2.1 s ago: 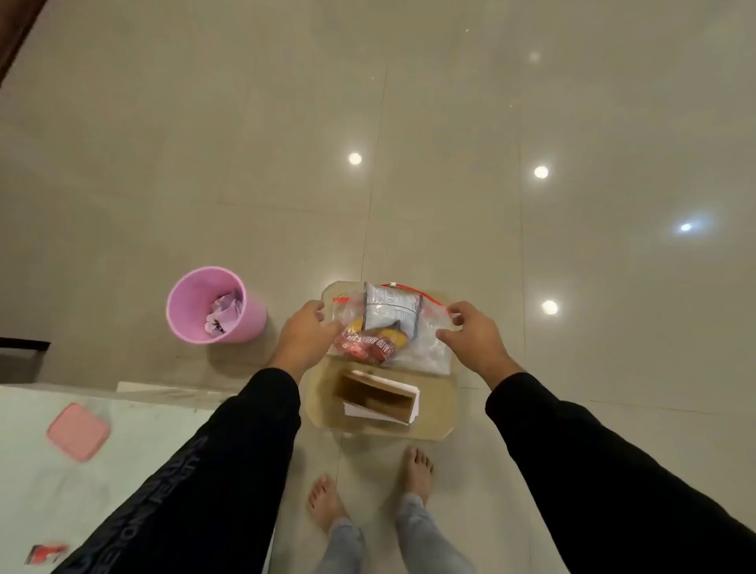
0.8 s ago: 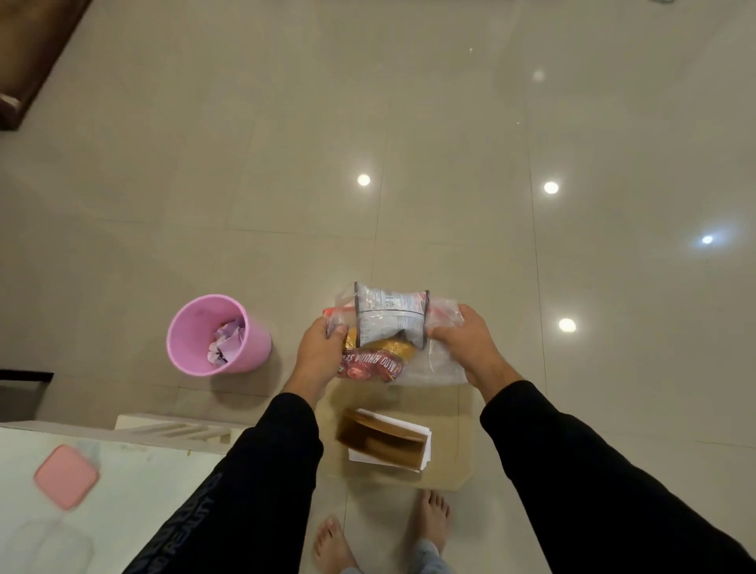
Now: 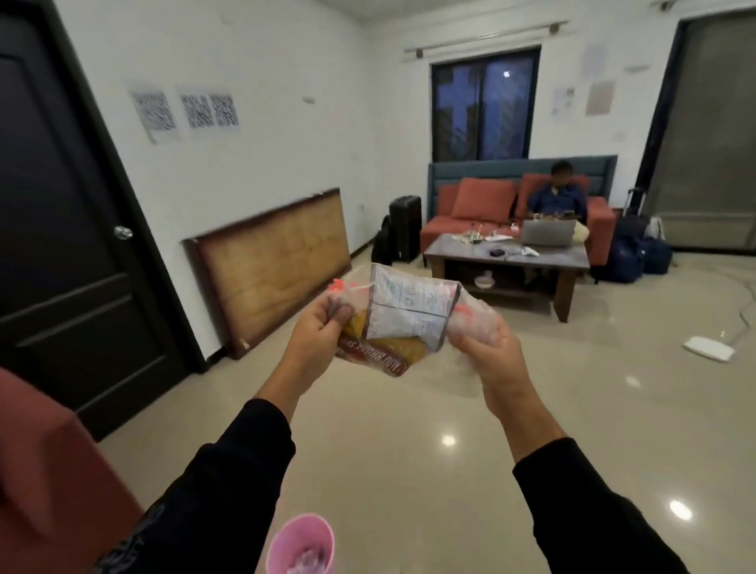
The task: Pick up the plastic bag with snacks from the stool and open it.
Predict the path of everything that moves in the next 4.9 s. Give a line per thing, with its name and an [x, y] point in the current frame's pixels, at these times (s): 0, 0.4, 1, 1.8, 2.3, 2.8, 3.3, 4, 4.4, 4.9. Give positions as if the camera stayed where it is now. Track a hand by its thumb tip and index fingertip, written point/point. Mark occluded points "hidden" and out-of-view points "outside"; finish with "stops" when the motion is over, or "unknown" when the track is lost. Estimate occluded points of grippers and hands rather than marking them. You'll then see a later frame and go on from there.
clear plastic bag with red zipper: [408, 322] [287, 274] outside outside outside outside outside hidden hidden hidden
red and yellow aloo bhujia packet: [378, 349] [254, 318] outside outside outside outside outside hidden hidden hidden
dark salted peanuts packet with silver back: [410, 308] [281, 265] outside outside outside outside outside hidden hidden hidden
left hand: [347, 311]/[360, 306] [218, 287]/[223, 264] outside outside outside outside outside unknown
right hand: [446, 337]/[459, 311] [349, 256]/[359, 239] outside/[12, 414] outside outside outside outside unknown

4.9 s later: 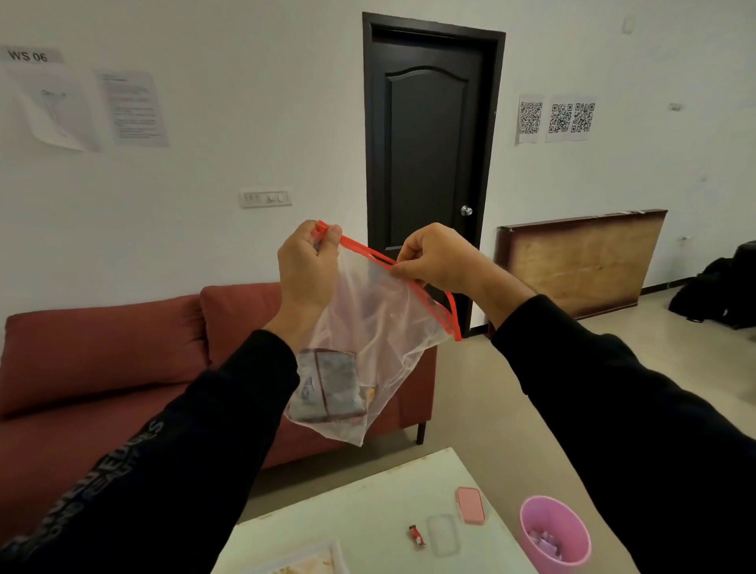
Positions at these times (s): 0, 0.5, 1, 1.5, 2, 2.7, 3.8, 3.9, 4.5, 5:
clear plastic bag with red zipper: [360, 334] [321, 318] [340, 338] [393, 334] [391, 346] [389, 347] [401, 335] [391, 335] [403, 336] [407, 342]
red and yellow aloo bhujia packet: [358, 396] [321, 380] [364, 387] [437, 384] [435, 388] [437, 379] [443, 376] [423, 378] [443, 388] [447, 402]
dark salted peanuts packet with silver back: [325, 386] [296, 372] [327, 382] [402, 387] [394, 400] [406, 401] [404, 391] [385, 391] [401, 396] [404, 405]
left hand: [331, 222]/[333, 239] [269, 205]/[277, 223] [270, 234]/[277, 252] [336, 240]/[318, 227] [433, 248]/[425, 236] [426, 239]/[425, 246] [410, 248]/[409, 255] stops
right hand: [386, 269]/[396, 275] [386, 266]/[389, 271] [400, 264]/[400, 256] [411, 240]/[414, 243] [420, 240]/[419, 242] [425, 237]/[421, 239] [438, 244]/[440, 254] [427, 256]/[432, 261] [430, 249]/[437, 264] [418, 252]/[422, 268]

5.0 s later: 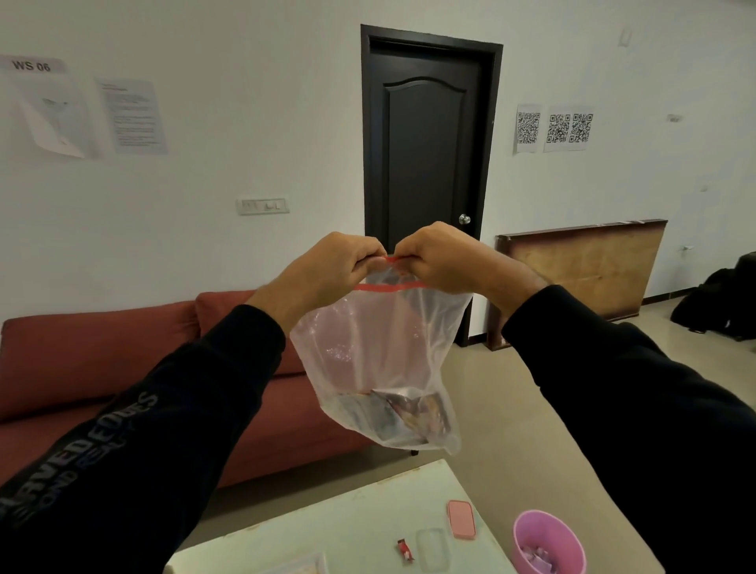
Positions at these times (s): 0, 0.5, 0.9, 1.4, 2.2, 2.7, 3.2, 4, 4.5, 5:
clear plastic bag with red zipper: [380, 353] [371, 361] [368, 362] [389, 363] [389, 361] [384, 365] [372, 405] [381, 475] [378, 502] [387, 562]
red and yellow aloo bhujia packet: [419, 415] [378, 419] [381, 416] [407, 439] [390, 428] [379, 416] [369, 460] [369, 548] [373, 567] outside
dark salted peanuts packet with silver back: [376, 418] [353, 424] [353, 420] [421, 440] [415, 433] [402, 430] [391, 469] [379, 543] [359, 549] outside
left hand: [388, 262]/[384, 266] [379, 256]/[374, 264] [373, 255]/[368, 263] [339, 278]/[334, 292] [330, 281]/[325, 275] [345, 324]/[328, 322] [318, 357]/[321, 356] [337, 413]/[344, 419] [332, 442]/[344, 444] [352, 472]/[364, 476]
right hand: [392, 262]/[397, 278] [362, 297]/[380, 276] [366, 263]/[377, 280] [386, 269]/[392, 290] [383, 267]/[386, 287] [394, 279]/[393, 300] [413, 327]/[412, 342] [416, 428]/[418, 435] [395, 441]/[412, 425] [371, 531]/[363, 532]

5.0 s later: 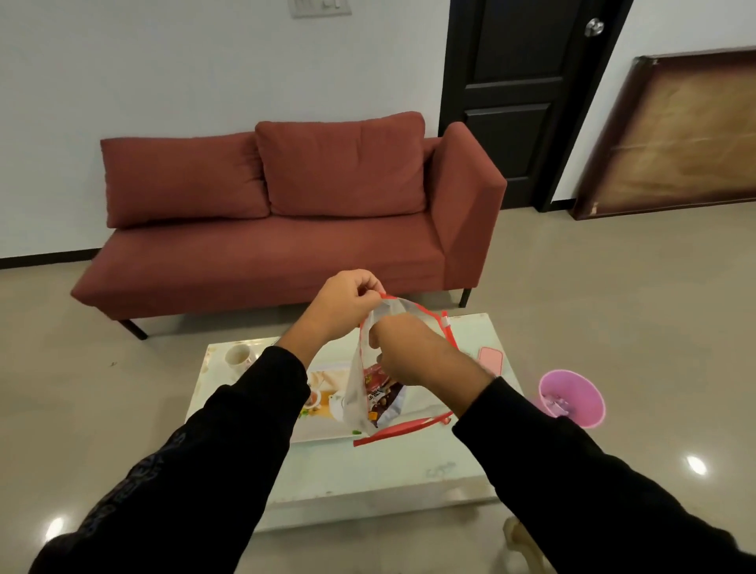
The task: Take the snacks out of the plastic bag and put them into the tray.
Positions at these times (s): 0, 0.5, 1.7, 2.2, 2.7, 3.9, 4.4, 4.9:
clear plastic bag with red zipper: [392, 373] [384, 399] [147, 412] [165, 391] [186, 388] [154, 422] [201, 430] [212, 426]
red and yellow aloo bhujia packet: [379, 388] [389, 411] [194, 310] [181, 297] [201, 295] [263, 366] [277, 387] [269, 389]
dark salted peanuts packet with silver back: [383, 408] hidden [120, 430] [145, 406] [168, 404] [128, 445] [184, 441] [194, 435]
left hand: [370, 296]/[380, 301] [357, 323]/[370, 324] [136, 299]/[172, 317] [158, 300]/[159, 301] [174, 309]/[175, 321] [140, 382]/[137, 392] [177, 398]/[175, 410] [189, 400]/[187, 411]
right hand: [382, 347]/[375, 347] [368, 375]/[374, 377] [179, 280]/[184, 281] [163, 294]/[180, 283] [193, 297]/[202, 281] [249, 368]/[259, 367] [267, 395]/[275, 395] [269, 398]/[266, 397]

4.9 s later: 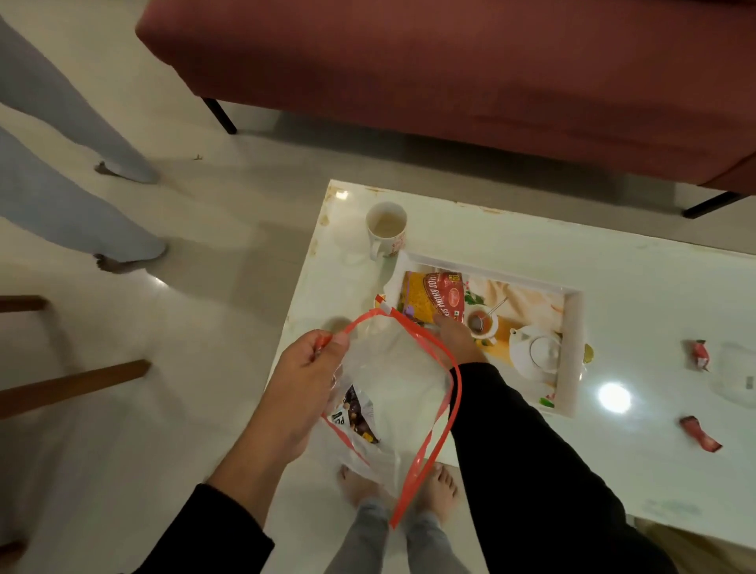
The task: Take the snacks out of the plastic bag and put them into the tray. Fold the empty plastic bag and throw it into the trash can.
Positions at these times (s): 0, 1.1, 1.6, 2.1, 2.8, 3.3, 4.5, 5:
clear plastic bag with red zipper: [389, 408] hidden outside outside [430, 521] [461, 478] [481, 331] hidden
dark salted peanuts packet with silver back: [356, 417] hidden [419, 508] [407, 458] [573, 277] [491, 333] [484, 348] [484, 348]
right hand: [437, 319]/[437, 319] [389, 413]/[368, 512] [394, 460]/[398, 489] [410, 548]/[431, 564] [683, 291]/[721, 284] [521, 347]/[529, 336] [624, 332]/[603, 235] unknown

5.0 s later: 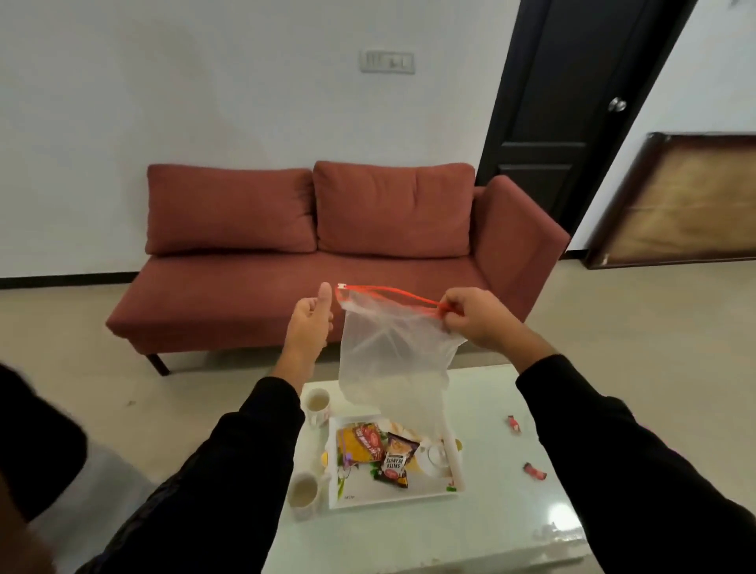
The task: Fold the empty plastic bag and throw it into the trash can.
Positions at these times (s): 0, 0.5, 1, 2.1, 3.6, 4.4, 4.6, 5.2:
clear plastic bag with red zipper: [397, 361] [494, 321] [541, 309] [540, 340] [544, 253] [492, 247] [488, 253] [559, 311]
left hand: [328, 281]/[330, 304] [439, 360]/[435, 341] [463, 324]/[459, 319] [449, 322]/[439, 326] [487, 301]/[476, 292] [432, 269]/[432, 265] [437, 327]/[418, 321] [485, 295]/[432, 263]
right hand: [451, 320]/[442, 320] [553, 240]/[549, 241] [611, 268]/[587, 254] [595, 260]/[595, 258] [691, 127]/[606, 173] [543, 322]/[549, 324] [585, 288]/[585, 291] [608, 239]/[602, 242]

